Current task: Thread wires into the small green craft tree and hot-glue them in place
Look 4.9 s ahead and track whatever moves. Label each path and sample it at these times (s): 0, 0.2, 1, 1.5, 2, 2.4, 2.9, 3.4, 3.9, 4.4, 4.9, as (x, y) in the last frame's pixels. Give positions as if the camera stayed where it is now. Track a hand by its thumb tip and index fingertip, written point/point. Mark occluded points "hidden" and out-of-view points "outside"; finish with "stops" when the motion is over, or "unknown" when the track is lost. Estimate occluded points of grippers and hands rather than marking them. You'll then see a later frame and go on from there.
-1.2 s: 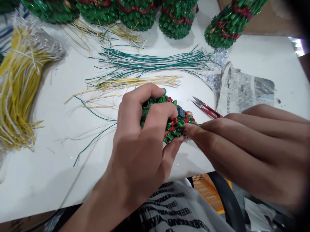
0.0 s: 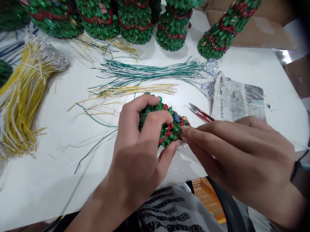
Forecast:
left hand: (171, 136)/(173, 120) (171, 136)/(171, 120) (171, 137)/(173, 122) (171, 136)/(173, 121) (169, 136)/(174, 121) (170, 136)/(174, 120) (170, 137)/(175, 122) (163, 139)/(172, 121) stops
right hand: (190, 138)/(186, 137) (189, 134)/(185, 134) (187, 131)/(193, 136) (186, 126)/(194, 133) (186, 128)/(193, 135) (190, 129)/(196, 139) (183, 130)/(191, 136) (184, 131)/(192, 138) (185, 133)/(192, 145) (183, 133)/(194, 140) (182, 134)/(191, 142)

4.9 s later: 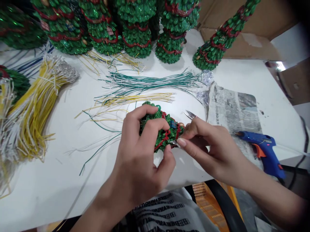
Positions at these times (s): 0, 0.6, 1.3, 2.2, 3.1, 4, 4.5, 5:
left hand: (163, 145)/(169, 127) (161, 141)/(169, 128) (161, 145)/(171, 130) (162, 143)/(174, 126) (105, 114)/(107, 111) (139, 97)/(136, 90) (132, 78)/(128, 82) unknown
right hand: (178, 139)/(187, 147) (181, 136)/(189, 144) (184, 145)/(192, 157) (198, 149)/(199, 153) (178, 167)/(176, 169) (177, 168)/(174, 171) (181, 170)/(177, 172) outside/(215, 203)

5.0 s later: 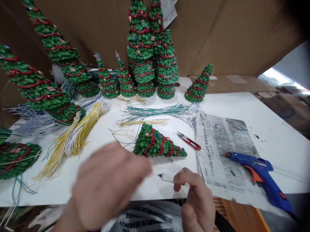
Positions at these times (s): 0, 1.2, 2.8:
yellow and white wire with small bulb: hidden (188, 181) (221, 177)
right hand: (185, 202)/(176, 190) (167, 177)/(164, 176) (187, 157)/(186, 161)

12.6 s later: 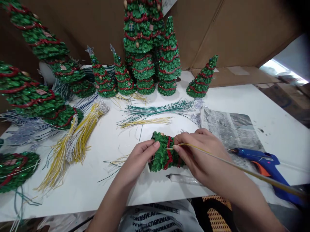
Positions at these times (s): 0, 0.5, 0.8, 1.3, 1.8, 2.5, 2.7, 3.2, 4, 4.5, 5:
yellow and white wire with small bulb: (223, 160) (232, 133) (199, 174) (192, 150) (146, 148) (171, 146) (172, 146) (172, 146) (172, 146) (172, 146) hidden
right hand: (178, 145)/(177, 150) (171, 145)/(172, 151) (169, 146)/(168, 149) (172, 146)/(170, 137) (173, 148)/(169, 142) (175, 148)/(168, 148) (175, 145)/(176, 148) (170, 146)/(176, 150) (176, 147)/(172, 150) (177, 147)/(173, 150) (196, 149)/(199, 131)

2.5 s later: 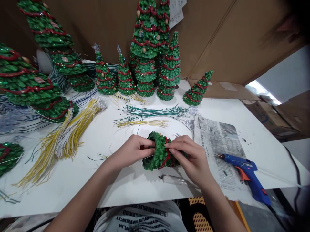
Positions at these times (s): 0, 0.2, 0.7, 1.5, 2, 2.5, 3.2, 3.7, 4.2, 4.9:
blue hot glue gun: (246, 168) (246, 168) (246, 168) (246, 168) (246, 168) (246, 168) (247, 167) hidden hidden (216, 187)
left hand: (155, 151)/(146, 159) (154, 150)/(145, 157) (156, 150)/(158, 157) (157, 150)/(156, 158) (156, 151)/(157, 158) (156, 151)/(156, 158) (155, 150)/(155, 156) (156, 149)/(155, 157) (156, 150)/(156, 158) (155, 151)/(153, 158)
right hand: (171, 148)/(165, 147) (171, 146)/(172, 149) (167, 146)/(171, 151) (172, 148)/(169, 150) (173, 147)/(169, 150) (190, 151)/(194, 134) (235, 167)/(257, 174) unknown

